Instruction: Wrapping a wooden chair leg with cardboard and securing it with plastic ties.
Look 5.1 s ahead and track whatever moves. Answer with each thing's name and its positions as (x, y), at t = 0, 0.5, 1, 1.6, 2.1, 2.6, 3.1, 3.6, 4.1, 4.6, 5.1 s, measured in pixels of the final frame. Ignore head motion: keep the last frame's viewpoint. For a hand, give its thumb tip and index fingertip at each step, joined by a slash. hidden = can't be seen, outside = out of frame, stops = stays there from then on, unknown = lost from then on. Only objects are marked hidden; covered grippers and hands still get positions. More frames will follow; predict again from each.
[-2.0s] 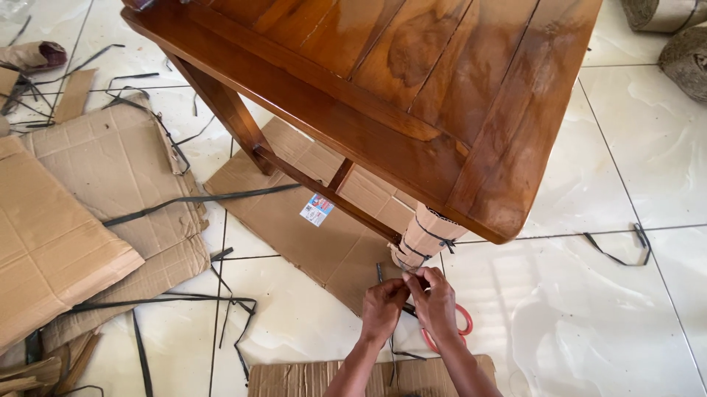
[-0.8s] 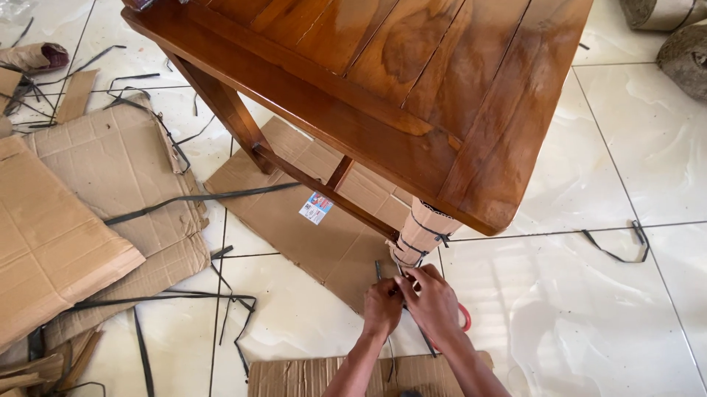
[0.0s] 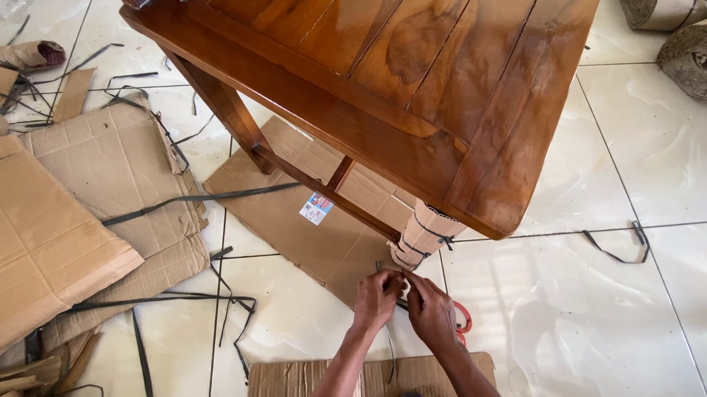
black plastic tie: (403, 276) (402, 273) (406, 275) (407, 278) (411, 282) (411, 276) (418, 266) (414, 275) (414, 274) (406, 276) (405, 281)
left hand: (400, 281)/(404, 279) (398, 269)/(401, 281) (395, 266)/(407, 277) (405, 283)/(403, 283) (408, 285)/(408, 282) (394, 282)/(393, 284) (408, 287)/(409, 290) (397, 267)/(403, 265) (397, 266)/(402, 267) (392, 279)/(398, 286) (405, 295)/(406, 296)
right hand: (414, 290)/(408, 271) (410, 280)/(411, 282) (412, 280)/(413, 284) (416, 283)/(420, 274) (419, 299)/(418, 299) (436, 285)/(430, 276) (445, 258)/(440, 265) (450, 249)/(446, 247) (446, 256)/(434, 256) (413, 285)/(411, 282) (409, 294)/(407, 282)

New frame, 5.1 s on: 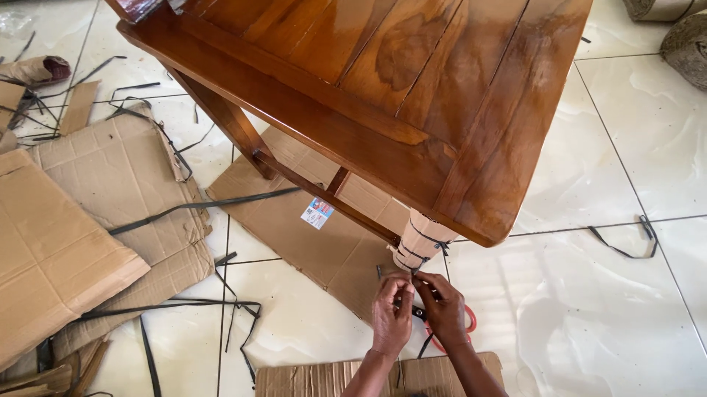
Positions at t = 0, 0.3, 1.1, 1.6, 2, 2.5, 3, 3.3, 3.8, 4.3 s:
left hand: (413, 288)/(413, 289) (399, 279)/(409, 282) (415, 274)/(415, 271) (410, 283)/(414, 273) (409, 278)/(409, 271) (402, 271)/(401, 266) (422, 281)/(425, 283) (419, 277)/(420, 278) stops
right hand: (417, 287)/(414, 275) (414, 284)/(413, 277) (422, 279)/(421, 274) (415, 283)/(416, 278) (416, 279)/(415, 276) (427, 279)/(428, 277) (424, 300)/(422, 299) (421, 296)/(419, 300) (416, 305)/(413, 308) (461, 320)/(457, 311)

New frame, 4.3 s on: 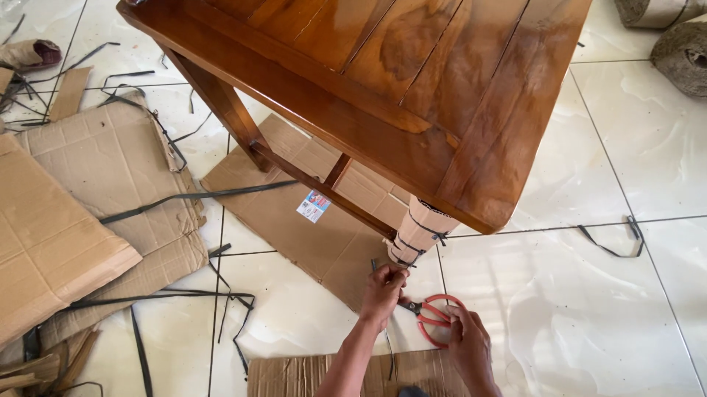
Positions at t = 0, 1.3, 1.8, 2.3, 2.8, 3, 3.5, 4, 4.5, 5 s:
wooden chair: (381, 87) (381, 87) (381, 87) (381, 87) (381, 87) (381, 87) (381, 87) (361, 82) (346, 69) (345, 84)
red-handled scissors: (423, 309) (436, 318) (428, 304) (428, 308) (374, 352) (353, 362) (332, 371) stops
black plastic tie: (402, 267) (398, 271) (397, 267) (395, 264) (422, 247) stops
left hand: (407, 274)/(409, 274) (393, 278)/(397, 280) (394, 281)/(396, 282) (392, 281)/(395, 286) (333, 289)/(330, 286) (315, 301)/(315, 295) (282, 235)/(263, 223) (205, 99)/(188, 86) (191, 116)/(177, 120) (204, 179)/(182, 180)
right hand: (453, 320)/(449, 310) (440, 333)/(435, 324) (437, 315)/(429, 307) (437, 321)/(427, 314) (382, 368)/(385, 353) (363, 378)/(361, 359) (404, 245)/(463, 211) (388, 235)/(440, 217) (417, 202)/(437, 183) (445, 194)/(461, 177)

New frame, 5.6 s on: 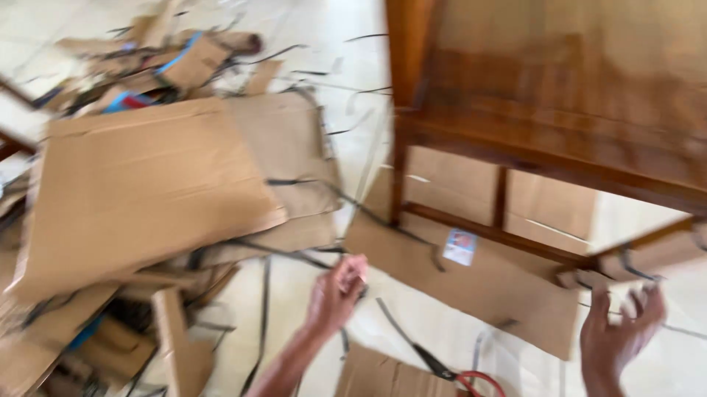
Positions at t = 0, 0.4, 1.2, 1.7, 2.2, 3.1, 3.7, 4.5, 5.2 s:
folded cardboard strip: (177, 342) (177, 342) (191, 390) (338, 316) (434, 302) (437, 287) (479, 256) (523, 243) (520, 232)
long black plastic tie: (263, 320) (263, 320) (258, 355) (327, 341) (404, 334) (408, 325) (342, 257) (365, 243) (365, 243)
left hand: (366, 278)/(364, 262) (337, 338)/(338, 331) (259, 344)/(245, 342) (366, 284)/(361, 255) (425, 309)/(420, 261) (405, 315)/(407, 312) (322, 279)/(317, 256) (411, 233)/(406, 228) (412, 226)/(409, 224)
right hand: (599, 291)/(654, 284) (455, 314)/(456, 294) (384, 332)/(373, 321) (367, 331)/(379, 276) (415, 320)/(409, 282) (428, 319)/(435, 260) (495, 279)/(495, 231) (509, 283)/(519, 239) (515, 250)/(521, 233)

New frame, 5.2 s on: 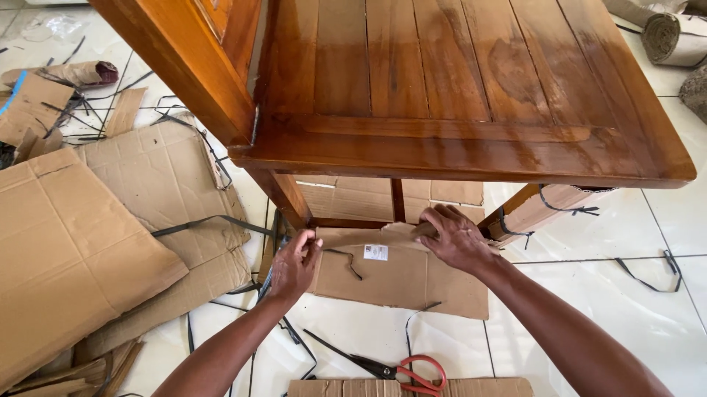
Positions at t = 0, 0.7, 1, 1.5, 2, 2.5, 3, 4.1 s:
folded cardboard strip: (400, 237) (399, 220) (400, 220) (397, 221) (395, 213) (395, 216) (399, 214) (397, 221)
left hand: (319, 241)/(317, 240) (331, 218)/(329, 213) (324, 224)/(316, 213) (326, 229)/(316, 219) (322, 245)/(309, 221) (315, 231)/(309, 227) (308, 234)/(291, 232) (352, 229)/(355, 218)
right hand: (420, 239)/(422, 222) (423, 225)/(424, 204) (430, 230)/(443, 188) (441, 226)/(442, 217) (428, 206)/(427, 200) (443, 239)/(437, 210) (438, 230)/(432, 197) (436, 242)/(452, 219)

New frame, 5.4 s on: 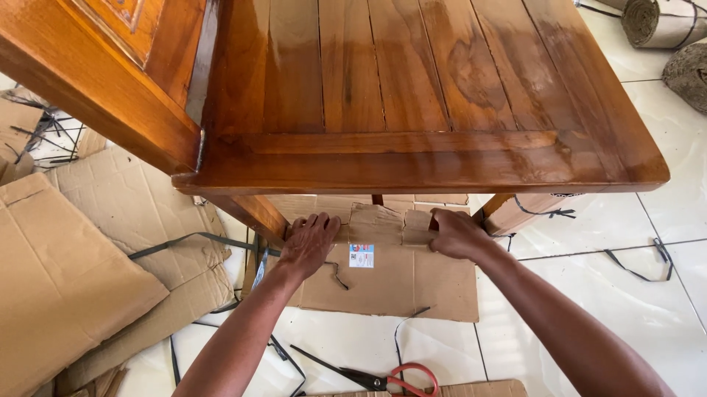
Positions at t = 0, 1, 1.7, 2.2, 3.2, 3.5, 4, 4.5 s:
folded cardboard strip: (378, 226) (375, 230) (380, 231) (380, 231) (373, 264) (397, 298) (414, 264) (378, 277)
left hand: (329, 243)/(334, 228) (343, 250)/(341, 206) (372, 244)/(372, 205) (355, 242)/(365, 213) (390, 297)/(379, 264) (400, 334)/(386, 285) (381, 322)/(368, 283) (345, 293)/(353, 264)
right hand: (430, 248)/(432, 231) (421, 238)/(402, 221) (411, 251)/(410, 227) (402, 253)/(404, 209) (398, 289)/(401, 269) (420, 309)/(405, 305) (404, 325)/(406, 307) (417, 291)/(414, 256)

